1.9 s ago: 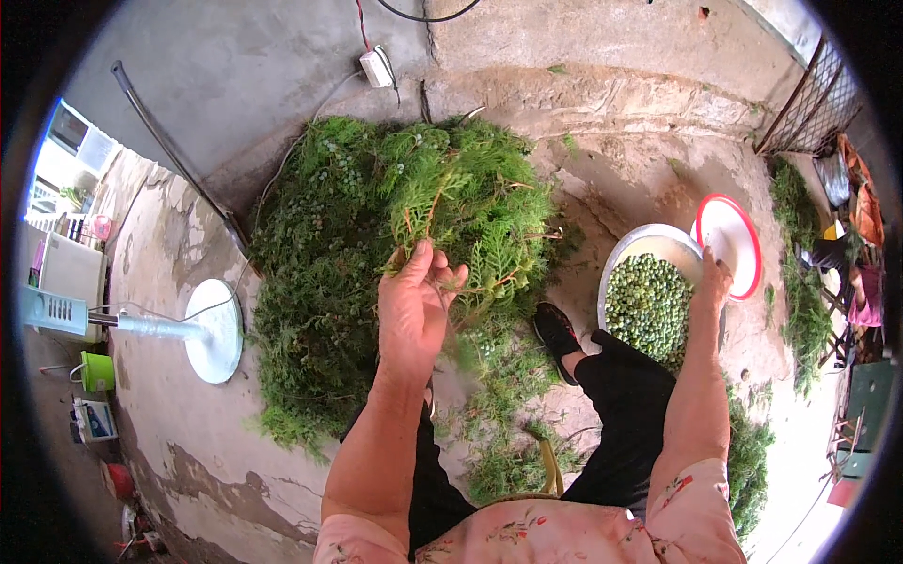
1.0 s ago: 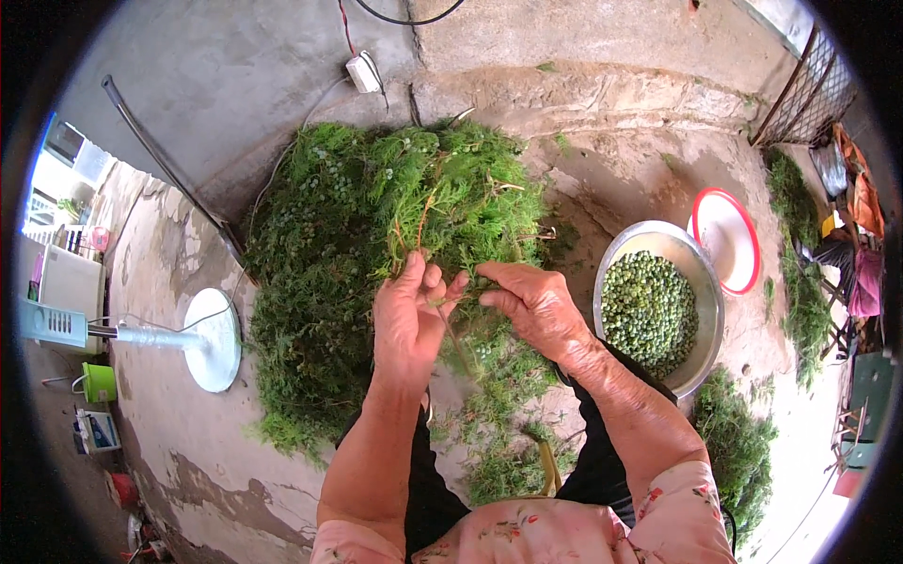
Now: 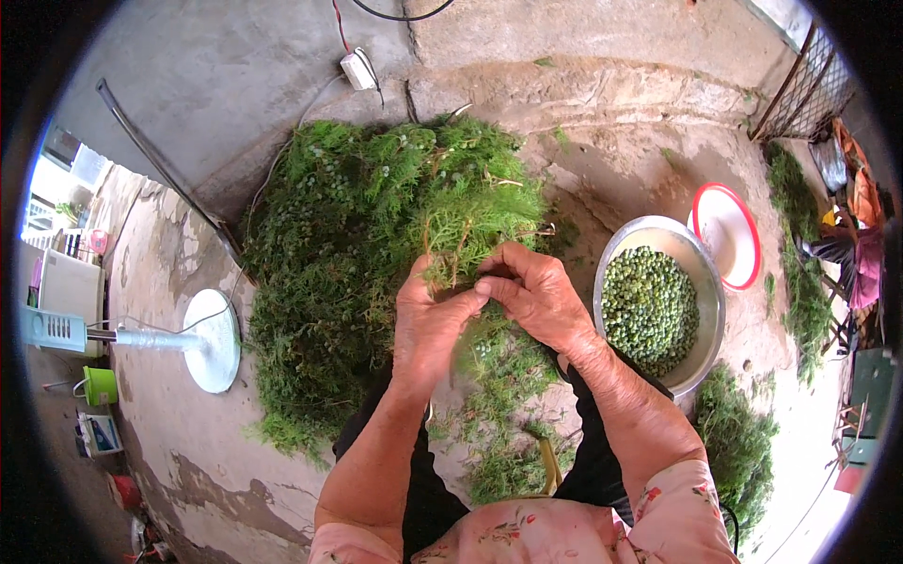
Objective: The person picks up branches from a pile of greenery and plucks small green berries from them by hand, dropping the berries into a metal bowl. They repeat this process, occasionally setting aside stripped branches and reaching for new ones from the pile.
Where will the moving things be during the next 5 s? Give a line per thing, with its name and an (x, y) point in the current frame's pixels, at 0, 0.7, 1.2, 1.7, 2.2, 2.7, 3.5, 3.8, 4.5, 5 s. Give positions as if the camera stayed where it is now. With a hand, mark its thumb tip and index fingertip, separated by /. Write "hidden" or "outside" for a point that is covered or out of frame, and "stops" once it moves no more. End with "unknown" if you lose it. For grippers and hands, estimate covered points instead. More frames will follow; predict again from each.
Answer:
green cypress branch: (466, 233) (469, 231) (468, 234) (496, 235) (490, 256) (494, 254) (525, 256) (441, 235) (457, 243) (465, 242)
left hand: (486, 290)/(467, 258) (472, 278)/(457, 259) (473, 286)/(462, 263) (494, 300)/(486, 283) (477, 299)/(472, 314) (465, 296)/(467, 316) (502, 292)/(500, 295) (410, 259)/(424, 276) (447, 267)/(440, 259) (478, 290)/(461, 263)
right hand: (483, 280)/(481, 271) (488, 268)/(484, 271) (530, 243)/(521, 243) (488, 259)/(498, 254) (575, 222)/(575, 226) (686, 265)/(685, 253) (612, 240)/(604, 255) (578, 270)/(569, 283) (472, 310)/(483, 334) (487, 302)/(499, 308)

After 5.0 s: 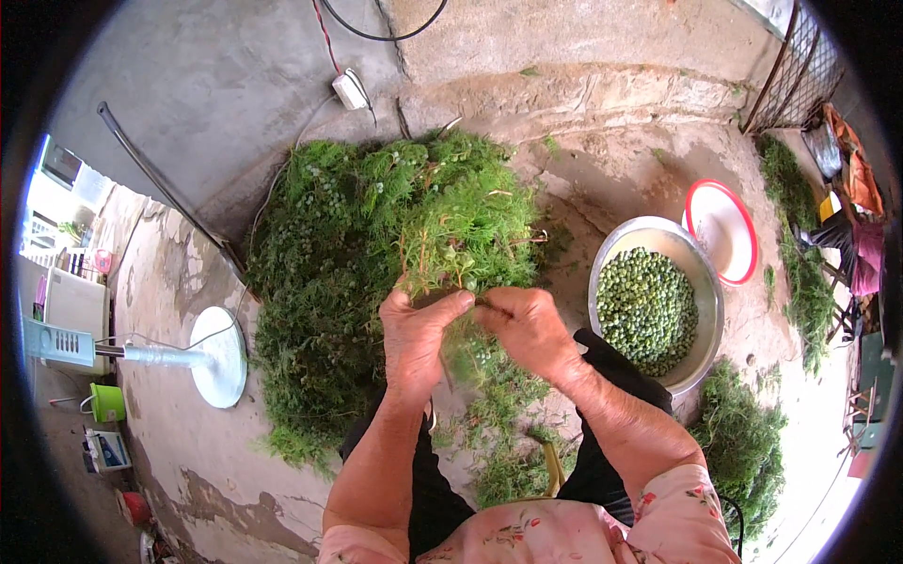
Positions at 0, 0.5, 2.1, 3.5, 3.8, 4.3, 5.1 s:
green cypress branch: (454, 251) (465, 254) (525, 277) (581, 410) (538, 427) (567, 450) (545, 401)
left hand: (469, 296)/(452, 271) (483, 309)/(469, 273) (511, 313)/(509, 308) (559, 438)/(575, 451) (524, 475)/(534, 479) (549, 473)/(557, 478) (537, 447)/(534, 425)
right hand: (478, 307)/(491, 313) (499, 275)/(497, 291) (521, 320)/(515, 297) (646, 405)/(637, 390) (573, 431)/(572, 422) (687, 339)/(674, 337) (729, 306)/(733, 291)

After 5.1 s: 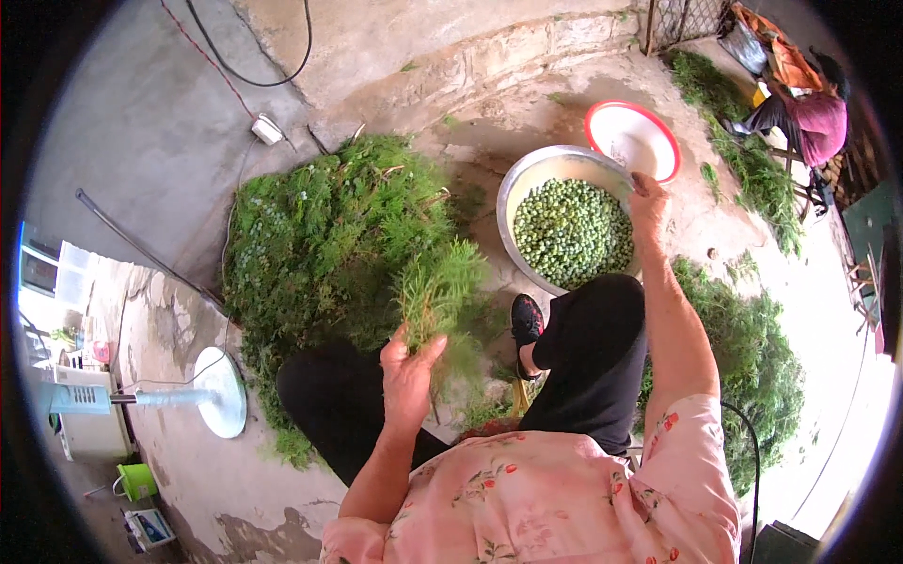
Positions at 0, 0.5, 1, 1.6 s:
green cypress branch: (437, 296) (422, 291) (483, 217) hidden
left hand: (443, 340)/(437, 322) (421, 320)/(424, 315) (419, 320)/(423, 300) (316, 327)/(320, 318)
right hand: (633, 188)/(633, 174) (560, 217)/(558, 200) (535, 274)/(531, 261) (623, 200)/(615, 191)

